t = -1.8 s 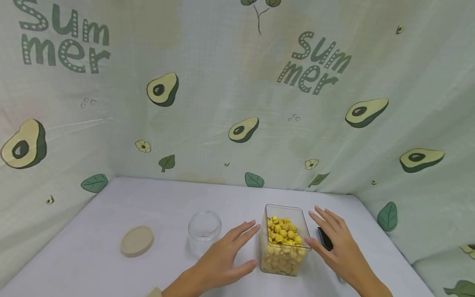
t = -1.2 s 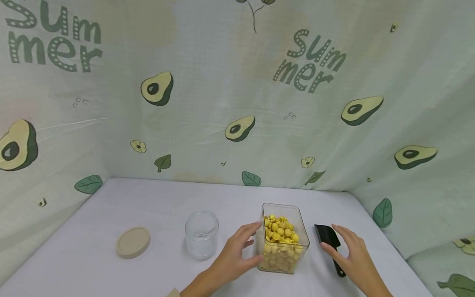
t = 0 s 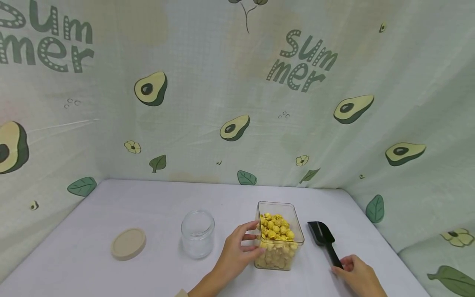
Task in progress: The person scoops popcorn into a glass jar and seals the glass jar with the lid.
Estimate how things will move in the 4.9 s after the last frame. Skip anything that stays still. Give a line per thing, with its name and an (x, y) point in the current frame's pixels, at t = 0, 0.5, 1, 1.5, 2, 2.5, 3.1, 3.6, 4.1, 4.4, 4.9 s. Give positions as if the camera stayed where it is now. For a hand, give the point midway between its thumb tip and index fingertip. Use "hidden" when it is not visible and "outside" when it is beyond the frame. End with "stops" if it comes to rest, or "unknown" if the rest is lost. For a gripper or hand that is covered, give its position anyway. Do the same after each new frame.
black plastic scoop: (325, 239) (325, 239) (330, 228) (333, 217) (332, 209) (317, 205) (302, 213) (300, 218) (299, 216) (295, 215) (291, 217)
right hand: (341, 271) (348, 265) (354, 244) (361, 218) (356, 201) (340, 195) (314, 198) (305, 201) (301, 201) (294, 203) (293, 206)

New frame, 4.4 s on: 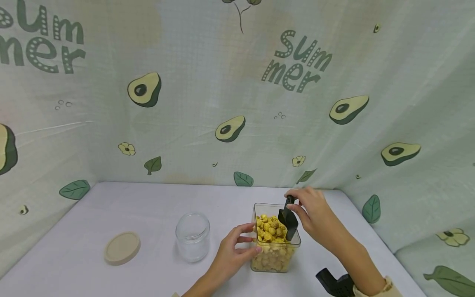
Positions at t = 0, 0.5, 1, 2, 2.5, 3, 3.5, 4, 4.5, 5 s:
black plastic scoop: (289, 218) (286, 221) (288, 227) (292, 231) (288, 229) stops
right hand: (289, 205) (288, 207) (306, 215) (319, 223) (316, 224) (316, 231) (311, 230) (314, 230) stops

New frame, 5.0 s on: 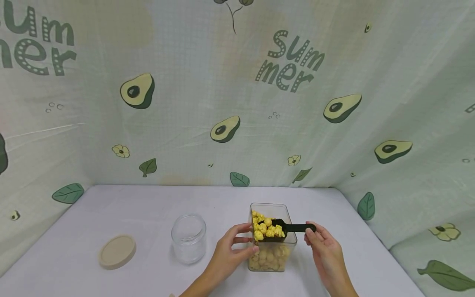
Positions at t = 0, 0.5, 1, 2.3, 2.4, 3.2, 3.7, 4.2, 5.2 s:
black plastic scoop: (284, 229) (286, 225) (289, 224) (283, 209) (280, 207) (248, 200) (229, 199) (218, 205) (216, 208)
left hand: (257, 239) (257, 239) (257, 238) (244, 239) (238, 238) (178, 228) (176, 233) stops
right hand: (311, 229) (315, 228) (319, 225) (314, 211) (312, 208) (279, 199) (260, 195) (248, 197) (242, 199)

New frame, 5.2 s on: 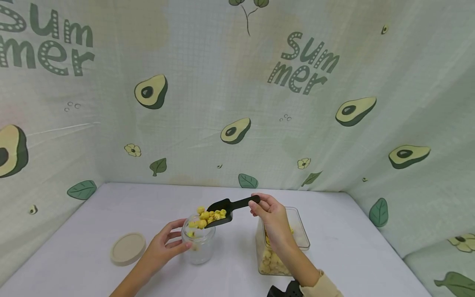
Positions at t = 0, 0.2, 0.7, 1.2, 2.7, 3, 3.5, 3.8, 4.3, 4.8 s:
black plastic scoop: (226, 210) (226, 210) (226, 211) (233, 209) (289, 206) (296, 208) (301, 215) (300, 221) (298, 227) (294, 228)
left hand: (188, 234) (188, 234) (188, 234) (189, 235) (192, 226) (221, 230) (255, 236) (263, 238) (266, 236) (268, 238)
right hand: (252, 201) (252, 201) (249, 202) (260, 201) (324, 205) (329, 205) (322, 205) (313, 207) (304, 212) (295, 216)

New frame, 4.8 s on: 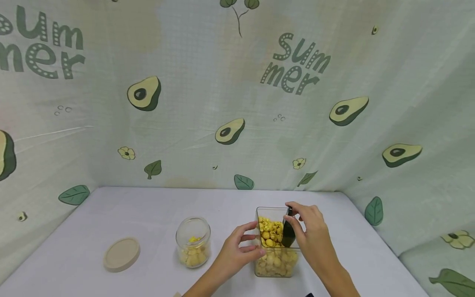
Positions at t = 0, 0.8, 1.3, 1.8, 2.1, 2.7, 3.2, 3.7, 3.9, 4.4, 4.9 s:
right hand: (289, 215) (296, 213) (297, 215) (299, 215) (305, 216) (314, 219) (306, 224) (308, 224) (308, 226) (312, 229) (314, 228)

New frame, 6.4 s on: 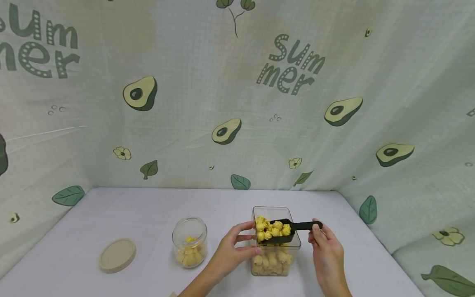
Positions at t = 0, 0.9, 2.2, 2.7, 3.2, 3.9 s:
black plastic scoop: (286, 229) (282, 228) (284, 221) (284, 214) (276, 207) (245, 204)
left hand: (259, 239) (258, 238) (258, 236) (248, 231) (223, 223) (181, 221)
right hand: (317, 225) (311, 226) (312, 219) (314, 213) (306, 205) (274, 198)

